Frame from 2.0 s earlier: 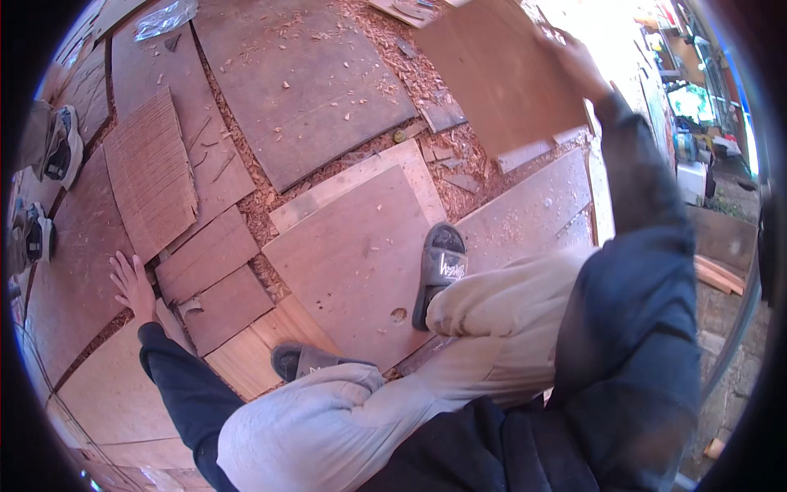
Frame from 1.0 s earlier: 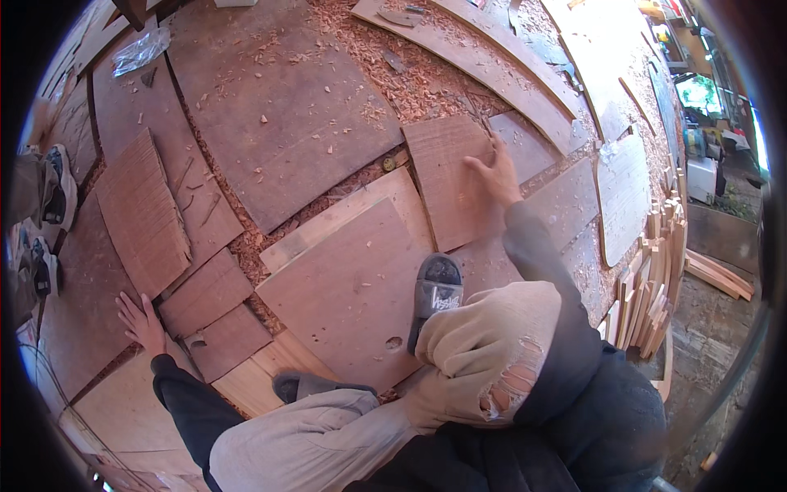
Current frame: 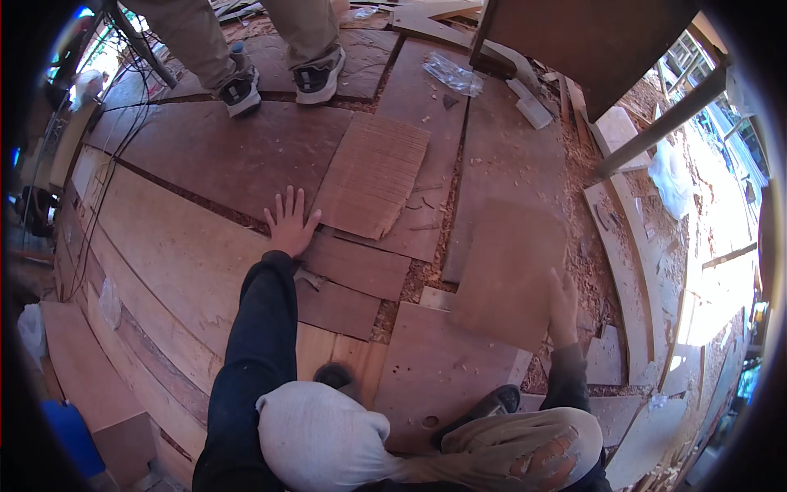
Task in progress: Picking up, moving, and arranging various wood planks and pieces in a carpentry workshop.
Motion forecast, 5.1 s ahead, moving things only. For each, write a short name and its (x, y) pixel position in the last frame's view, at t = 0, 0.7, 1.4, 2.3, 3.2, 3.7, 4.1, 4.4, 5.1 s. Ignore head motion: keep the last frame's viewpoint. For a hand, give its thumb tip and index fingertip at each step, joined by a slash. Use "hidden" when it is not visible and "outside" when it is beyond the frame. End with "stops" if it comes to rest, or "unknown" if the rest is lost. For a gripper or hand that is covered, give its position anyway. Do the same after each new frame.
brown plywood piece with chipped edge: (509, 273) (483, 279) (326, 281) stops
long plank with raised wooden strip: (627, 271) (627, 271) (627, 271) (627, 271) (627, 274) (613, 285) (596, 293) (587, 295) (584, 282)
right hand: (555, 272)/(550, 269) (535, 265)/(530, 264) (388, 299)/(393, 281) (629, 360)/(636, 372) (624, 382)/(619, 385) (563, 404)/(555, 407) (591, 356)/(616, 348) (580, 351)/(609, 349) (577, 335)/(606, 325)

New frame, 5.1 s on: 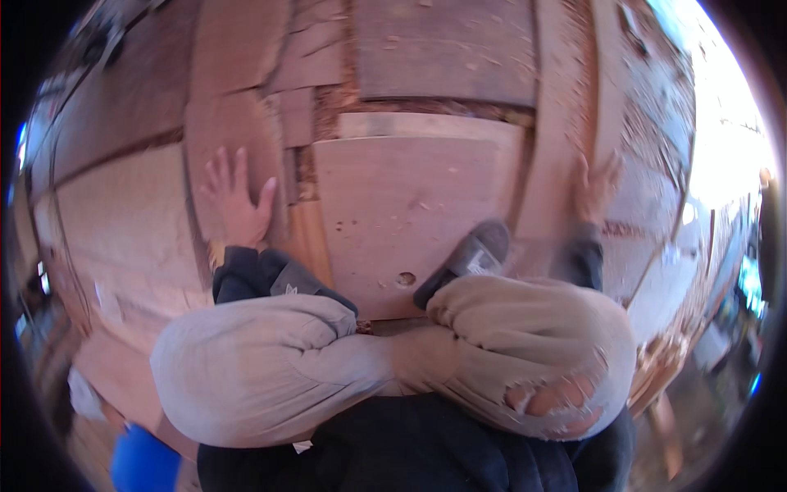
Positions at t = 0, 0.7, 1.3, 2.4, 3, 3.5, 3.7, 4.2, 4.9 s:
long plank with raised wooden strip: (572, 86) (584, 97) stops
light square plywood panel: hidden hidden (435, 381) (435, 381) (435, 381) (440, 382) (435, 381) (445, 389) (262, 373)
left hand: (269, 182)/(242, 149) (285, 190)/(257, 156) (196, 140)/(218, 131) outside outside/(274, 486) outside/(258, 478) outside/(261, 480) outside/(270, 486) (290, 481)/(286, 466)
right hand: (574, 156)/(610, 147) (406, 235)/(400, 172) (410, 165)/(419, 148) (299, 370)/(310, 361) (426, 382)/(438, 355) (420, 381)/(432, 358) (418, 383)/(421, 363) (435, 376)/(432, 365) (304, 447)/(309, 441)

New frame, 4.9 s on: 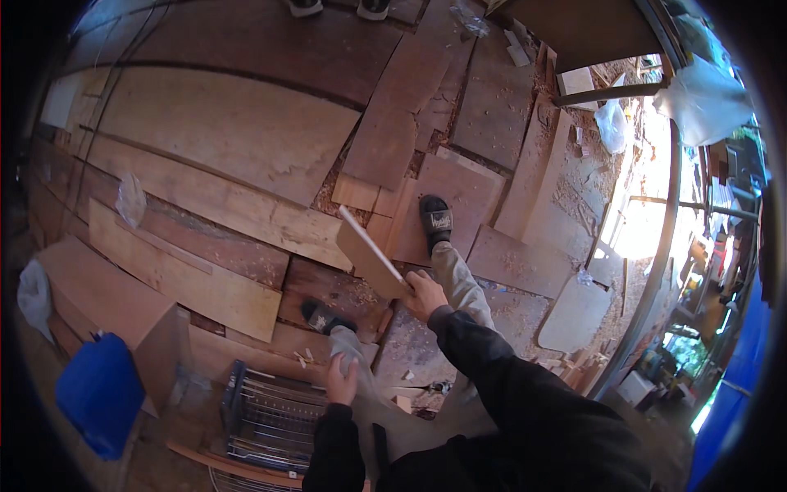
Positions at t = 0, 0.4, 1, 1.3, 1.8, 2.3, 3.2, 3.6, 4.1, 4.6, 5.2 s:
long plank with raised wooden strip: (539, 166) (539, 166) (539, 166) (539, 166) (539, 166) (539, 166) (573, 199) (569, 202) (539, 192) stops
light square plywood panel: (371, 255) (413, 238) (477, 231) (493, 224) (495, 222) (481, 199) (512, 207) (516, 208) (506, 200) (505, 202) (511, 196)
left hand: (355, 360)/(345, 353) (398, 284)/(394, 274) (463, 249)/(449, 242) (473, 232)/(455, 227) (449, 249)/(429, 228) (469, 216)/(461, 218) (493, 212)/(487, 215) (496, 200)/(489, 189) (472, 203)/(469, 195) (513, 263)/(504, 251) (497, 270)/(491, 255)
right hand: (407, 293)/(410, 289) (426, 317)/(420, 309) (525, 268)/(515, 257) (536, 262)/(526, 252) (537, 255)/(532, 246) (503, 249)/(500, 248) (582, 230)/(596, 224) (579, 233)/(593, 225) (533, 224)/(549, 225) (480, 238)/(480, 245) (479, 225)/(480, 230)

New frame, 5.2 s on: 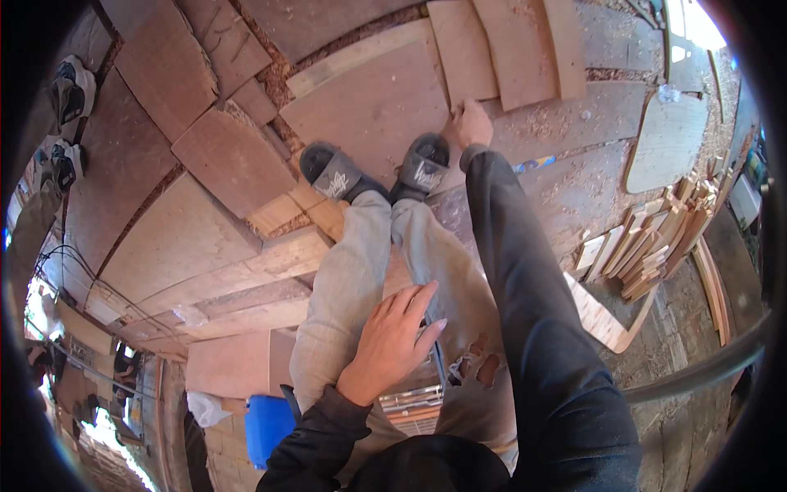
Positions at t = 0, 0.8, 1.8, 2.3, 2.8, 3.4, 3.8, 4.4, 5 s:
long plank with raised wooden strip: (529, 27) outside (505, 11) (510, 13) outside outside outside outside hidden
left hand: (438, 325)/(430, 286) (446, 324)/(433, 278) (471, 314)/(458, 273) (475, 310)/(461, 270) (458, 298)/(443, 268) (263, 359)/(259, 345) (369, 290)/(370, 276) (356, 341)/(358, 323) (328, 472)/(328, 449)
right hand: (455, 107)/(463, 108) (458, 27)/(448, 12) (499, 77)/(496, 90) (492, 80)/(495, 90) (484, 140)/(505, 127) (549, 265)/(562, 231) (614, 286)/(613, 246) (726, 293)/(715, 228) unknown

